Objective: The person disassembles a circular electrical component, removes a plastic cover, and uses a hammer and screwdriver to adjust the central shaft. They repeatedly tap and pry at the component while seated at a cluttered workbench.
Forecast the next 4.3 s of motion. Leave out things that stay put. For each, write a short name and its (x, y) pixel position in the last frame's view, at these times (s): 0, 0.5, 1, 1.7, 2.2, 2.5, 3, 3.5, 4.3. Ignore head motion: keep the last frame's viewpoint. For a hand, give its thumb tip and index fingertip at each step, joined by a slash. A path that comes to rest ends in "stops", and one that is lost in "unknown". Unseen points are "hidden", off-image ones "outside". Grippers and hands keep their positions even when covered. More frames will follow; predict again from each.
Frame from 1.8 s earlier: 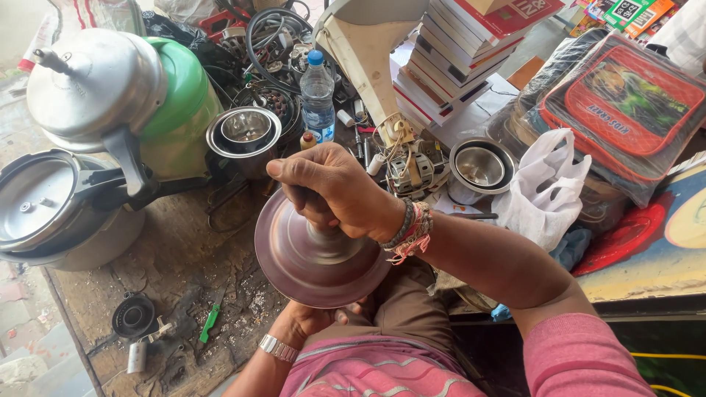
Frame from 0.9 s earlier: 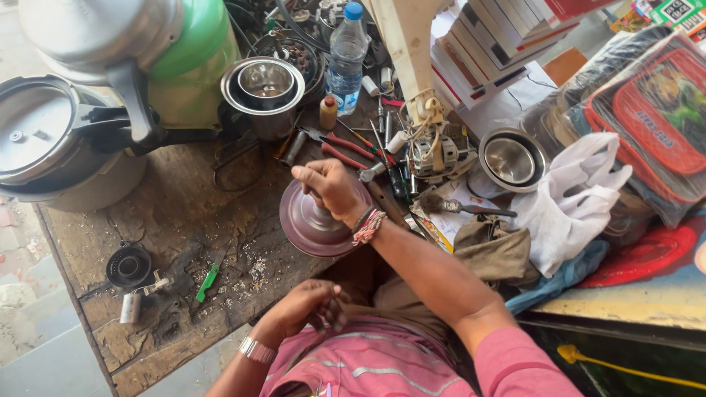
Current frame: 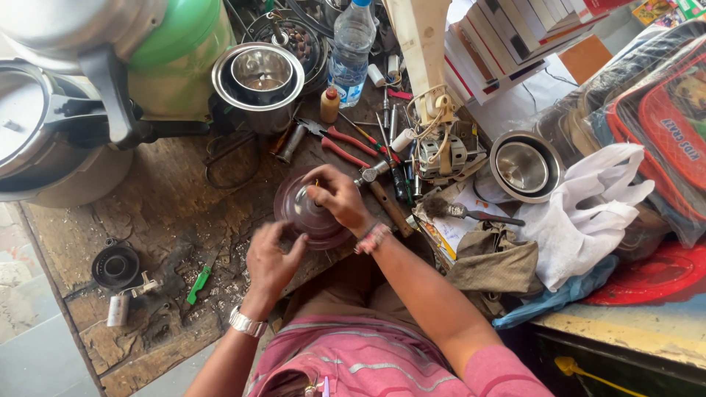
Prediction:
wooden-handled ball-peen hammer: (379, 190) (380, 192) (385, 158) (362, 142) (374, 191) (385, 200) (376, 196) stops
red-handled screwdriver with green cap: (372, 141) (372, 141) (372, 141) (372, 141) (372, 141) (372, 141) (372, 141) (372, 141) (391, 121)
left hand: (306, 239)/(292, 223) (334, 245)/(298, 186) (334, 250)/(299, 186) (332, 250)/(299, 186) (330, 250)/(302, 186) (312, 251)/(315, 182) (319, 252)/(319, 187) stops
right hand: (313, 188)/(314, 184) (389, 223)/(392, 202) (390, 167)/(394, 155) (367, 151)/(361, 139) (378, 211)/(378, 189) (394, 209)/(393, 198) (372, 143)/(372, 139) (376, 138)/(373, 128) (374, 133)/(376, 114)

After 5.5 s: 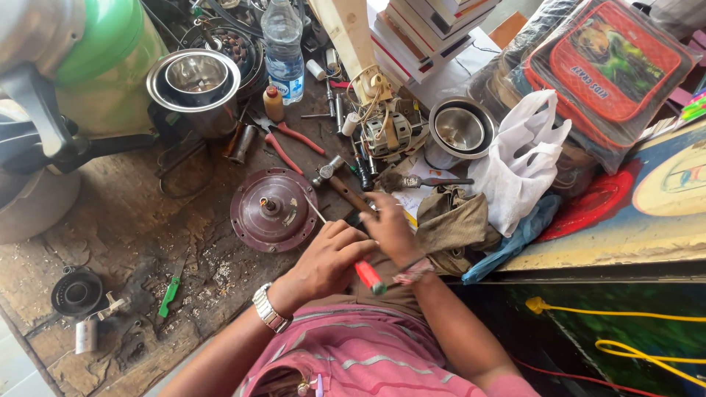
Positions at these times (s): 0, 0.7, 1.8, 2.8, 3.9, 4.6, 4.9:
wooden-handled ball-peen hammer: (340, 186) (345, 180) (421, 209) (426, 213) (393, 216) (344, 188) (328, 169)
red-handled screwdriver with green cap: (353, 255) (315, 281) (341, 204) (338, 187) (361, 227) (318, 172) (318, 172)
black-handled screwdriver: (363, 171) (363, 171) (363, 171) (363, 171) (363, 171) (363, 171) (363, 152)
left hand: (358, 264)/(374, 246) (328, 283)/(337, 261) (376, 199)/(354, 205) (369, 178)/(347, 190) (375, 247)/(374, 234) (308, 232)/(303, 220) (292, 201)/(247, 175)
right hand: (364, 213)/(368, 190) (338, 196)/(350, 179) (402, 214)/(409, 212) (408, 223)/(415, 223) (389, 233)/(398, 210) (347, 205)/(349, 182) (360, 168)/(370, 155)

